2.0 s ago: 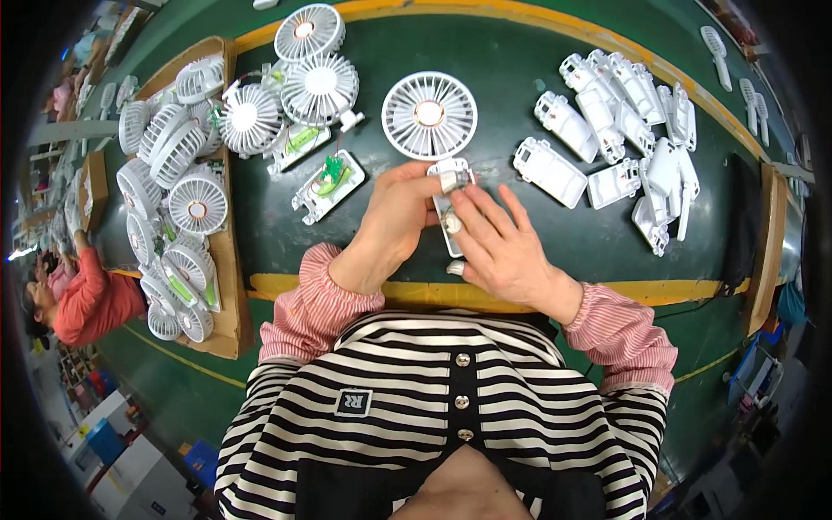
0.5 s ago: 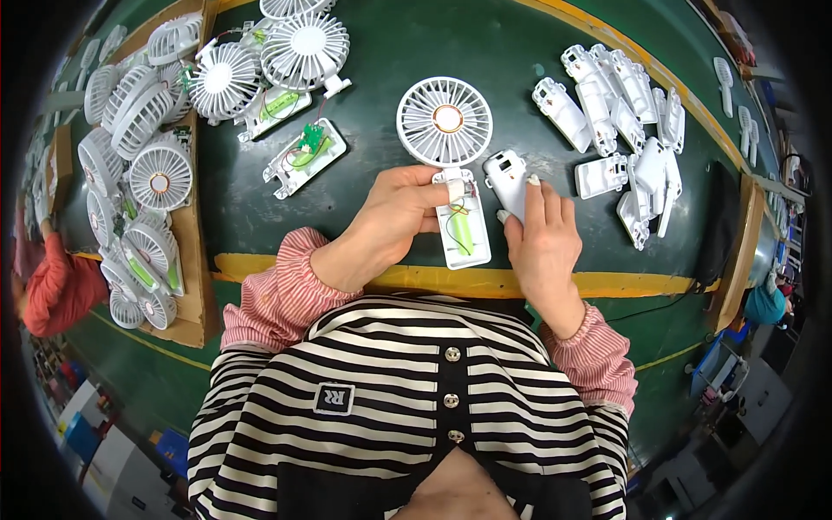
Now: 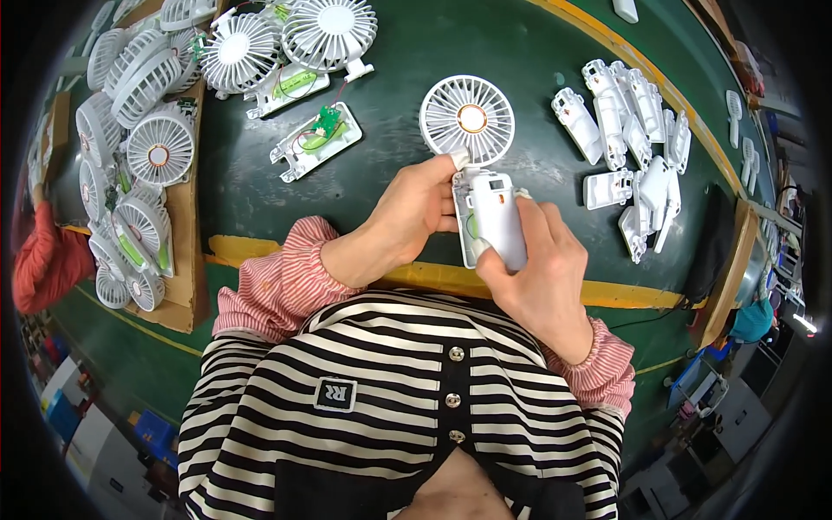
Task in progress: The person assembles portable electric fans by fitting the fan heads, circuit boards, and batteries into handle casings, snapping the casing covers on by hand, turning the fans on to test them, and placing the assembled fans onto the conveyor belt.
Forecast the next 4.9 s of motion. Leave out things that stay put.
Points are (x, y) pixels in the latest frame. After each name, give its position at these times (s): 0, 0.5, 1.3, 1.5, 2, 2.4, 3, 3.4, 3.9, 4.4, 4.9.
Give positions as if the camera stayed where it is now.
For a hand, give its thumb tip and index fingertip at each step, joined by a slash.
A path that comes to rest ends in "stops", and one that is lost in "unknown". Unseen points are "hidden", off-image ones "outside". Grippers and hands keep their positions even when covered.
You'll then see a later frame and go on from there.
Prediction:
white handheld fan: (472, 151) (473, 152) (467, 143) (474, 135) (473, 137) (477, 126) outside outside stops
white casing cover: (498, 218) (481, 213) (478, 210) (483, 209) (479, 213) (478, 199) (621, 7) (634, 19) (649, 34) stops
round white fan head: hidden hidden hidden hidden hidden hidden hidden hidden hidden outside (512, 99)
handle casing with battery and circuit board: hidden hidden hidden hidden hidden hidden hidden hidden outside outside (431, 186)
left hand: (457, 151)/(485, 173) (456, 150)/(485, 170) (476, 168)/(485, 171) (478, 165)/(492, 165) (484, 178)/(496, 164) (483, 182)/(493, 151) unknown
right hand: (498, 247)/(520, 203) (480, 237)/(503, 195) (482, 222)/(508, 196) (474, 207)/(466, 197) (469, 215)/(464, 195) (473, 205)/(468, 184) (619, 9)/(633, 10) outside outside outside (489, 210)/(497, 163)

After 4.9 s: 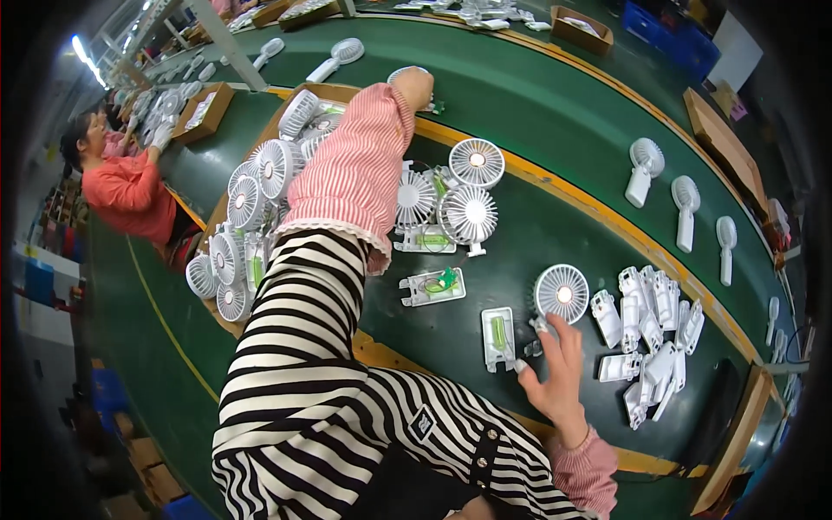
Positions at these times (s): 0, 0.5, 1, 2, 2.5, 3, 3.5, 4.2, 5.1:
round white fan head: (562, 292) (559, 292) (559, 292) (608, 300) (604, 326) (572, 316) (566, 294) (564, 298) (566, 288)
handle casing with battery and circuit board: (498, 338) (498, 338) (498, 338) (501, 364) (506, 358) (516, 356) (513, 349) (516, 355) (533, 349)
white fan with open handle: (411, 78) (370, 75) (361, 137) stops
left hand: (423, 99)/(419, 88) (344, 44)/(350, 44) (218, 107)/(219, 97) (518, 365)/(515, 352) (526, 332)/(528, 342) (531, 353)/(538, 343) (534, 313)/(533, 326) (524, 323)/(532, 331) (532, 307)/(542, 316)
right hand: (529, 363)/(543, 332) (548, 361)/(560, 336) (567, 339)/(580, 321) (608, 309)/(609, 292) (618, 336)/(609, 310) (572, 321)/(575, 301) (570, 333)/(588, 314) (541, 338)/(548, 328) (543, 351)/(545, 345)

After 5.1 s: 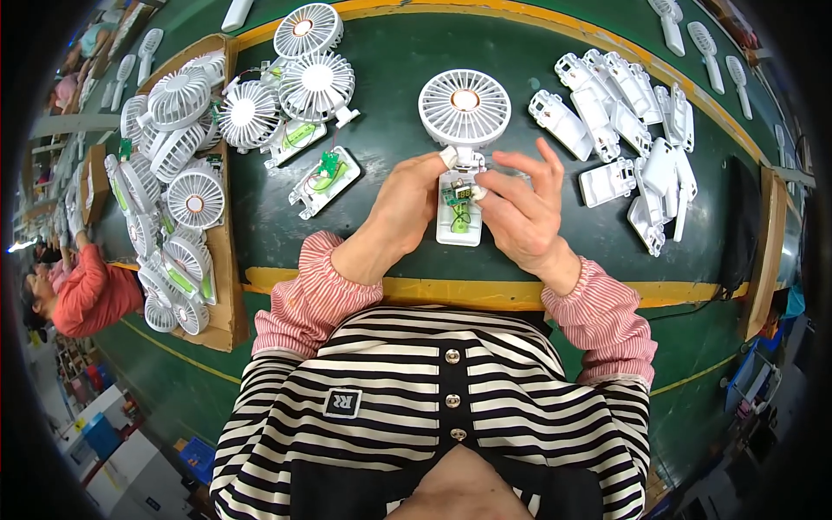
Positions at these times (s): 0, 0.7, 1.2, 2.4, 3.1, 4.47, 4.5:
round white fan head: (464, 107) (467, 110) (477, 10) outside outside hidden hidden
handle casing with battery and circuit board: (459, 208) (465, 210) (516, 106) outside outside hidden hidden
round white fan head: (316, 86) (316, 86) (316, 86) (316, 86) (316, 86) (478, 87) (477, 89)
handle casing with battery and circuit board: (325, 181) (325, 181) (325, 181) (325, 181) (325, 181) (433, 181) (434, 180)
left hand: (449, 151)/(472, 157) (452, 151)/(478, 158) (451, 70)/(475, 70) outside (266, 197)/(264, 173) (436, 168)/(452, 160) (438, 168)/(453, 158)
right hand: (491, 200)/(485, 192) (505, 190)/(514, 165) (475, 199)/(477, 194) (464, 186)/(462, 178) (451, 142)/(453, 134) (513, 106)/(494, 88) (511, 109)/(495, 90)

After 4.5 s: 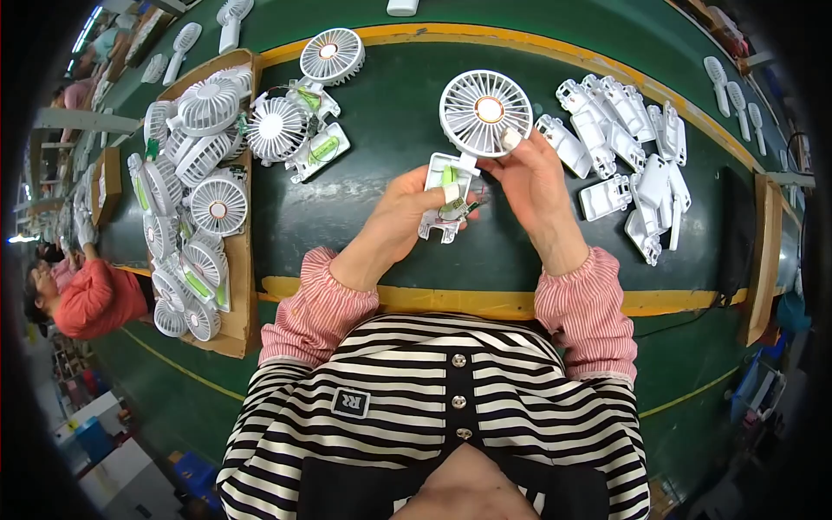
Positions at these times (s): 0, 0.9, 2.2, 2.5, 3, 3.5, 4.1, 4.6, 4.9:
round white fan head: (486, 113) (529, 94) (489, 151) (482, 138) (468, 135) (482, 147) (473, 129) (472, 132) (477, 135)
handle casing with battery and circuit board: (446, 196) (460, 191) (454, 230) (452, 220) (445, 223) (452, 234) (464, 219) (468, 218) (472, 222)
left hand: (450, 185)/(463, 177) (452, 204)/(442, 175) (474, 217)/(482, 199) (468, 188)/(472, 190) (451, 176)/(467, 185) (460, 189)/(477, 200) (454, 167)/(475, 173) (458, 163)/(485, 171) (460, 165)/(490, 171)
right hand: (516, 131)/(501, 114) (556, 116)/(523, 97) (511, 163)/(500, 145) (502, 150)/(489, 136) (483, 195)/(486, 178) (481, 208)/(482, 188) (487, 208)/(485, 202) (505, 188)/(498, 176) (508, 185)/(502, 176)

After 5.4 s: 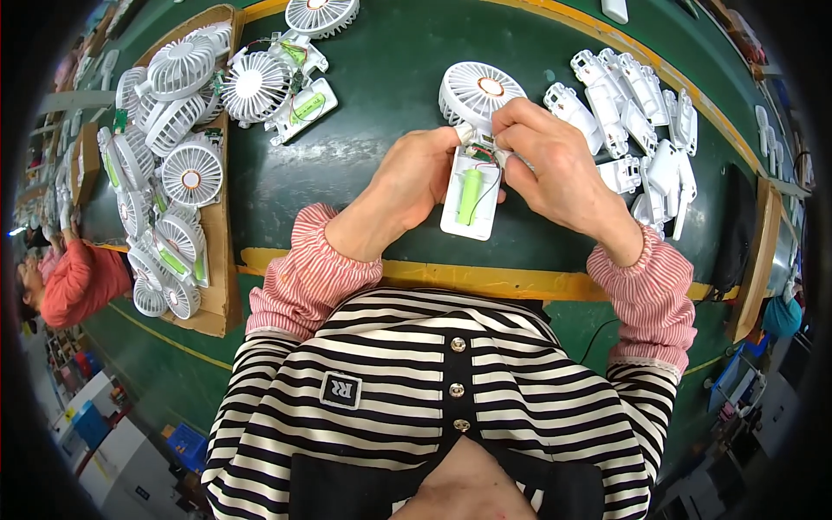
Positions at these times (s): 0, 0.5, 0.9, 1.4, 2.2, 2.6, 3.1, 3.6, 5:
round white fan head: (482, 97) (483, 96) (480, 96) (479, 102) (483, 111) (471, 103) (460, 95) (459, 96) (467, 119)
handle casing with battery and circuit board: (472, 195) (474, 194) (474, 196) (473, 203) (474, 209) (473, 204) (466, 194) (468, 193) (479, 217)
white casing cover: (575, 117) (575, 117) (575, 117) (575, 117) (575, 117) (575, 117) (575, 117) (575, 117) (506, 212)
left hand: (464, 132)/(494, 145) (462, 125)/(491, 144) (461, 131)/(488, 145) (472, 166)/(484, 164) (472, 167)/(483, 171) (469, 159)/(479, 160) (463, 151)/(475, 148) (463, 151)/(474, 151) (466, 155)/(490, 168)
right hand: (510, 161)/(511, 151) (510, 162)/(509, 152) (505, 172)/(505, 162) (501, 182)/(505, 174) (501, 187)/(504, 181) (506, 180)/(505, 163) (469, 237)/(470, 189) (519, 197)/(527, 155) (513, 234)/(530, 190)

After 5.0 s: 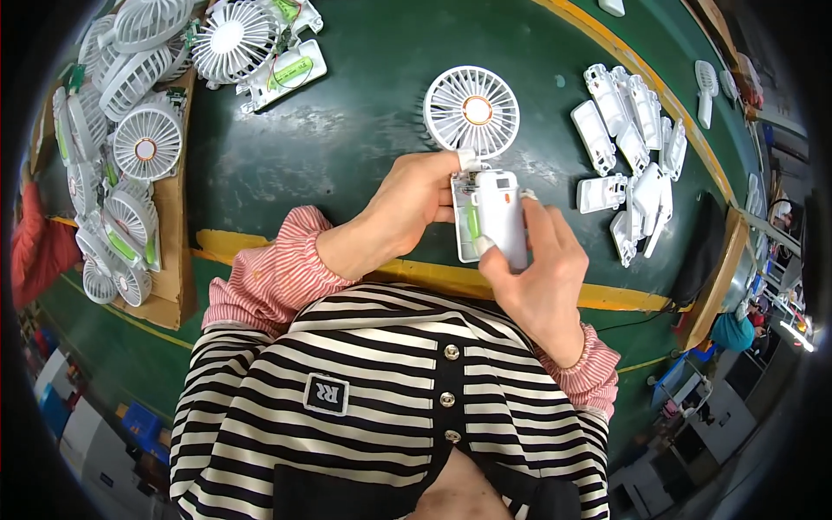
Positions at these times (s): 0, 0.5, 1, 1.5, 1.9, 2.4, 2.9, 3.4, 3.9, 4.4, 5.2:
round white fan head: (471, 112) (475, 113) (470, 108) (472, 104) (471, 105) (472, 110) (461, 96) (466, 103) (466, 99) (463, 89) outside
handle casing with battery and circuit board: (468, 218) (478, 212) (476, 215) (473, 215) (472, 215) (472, 216) (471, 202) (474, 207) (472, 203) (467, 194) outside
white casing cover: (501, 218) (479, 206) (480, 211) (477, 213) (477, 214) (477, 217) (475, 202) (478, 206) (475, 202) (471, 192) outside
left hand: (465, 151)/(484, 167) (458, 139)/(486, 162) (478, 162)/(484, 169) (478, 165)/(489, 170) (482, 171)/(495, 172) (486, 201)/(499, 179) (476, 159)/(490, 160) unknown
right hand: (503, 242)/(528, 200) (477, 231)/(504, 188) (475, 224)/(506, 189) (475, 211)/(464, 209) (465, 215)/(465, 203) (465, 222)/(466, 199) (467, 213)/(468, 199) (458, 210)/(461, 193) (462, 205)/(460, 193) (470, 199)/(460, 185) outside

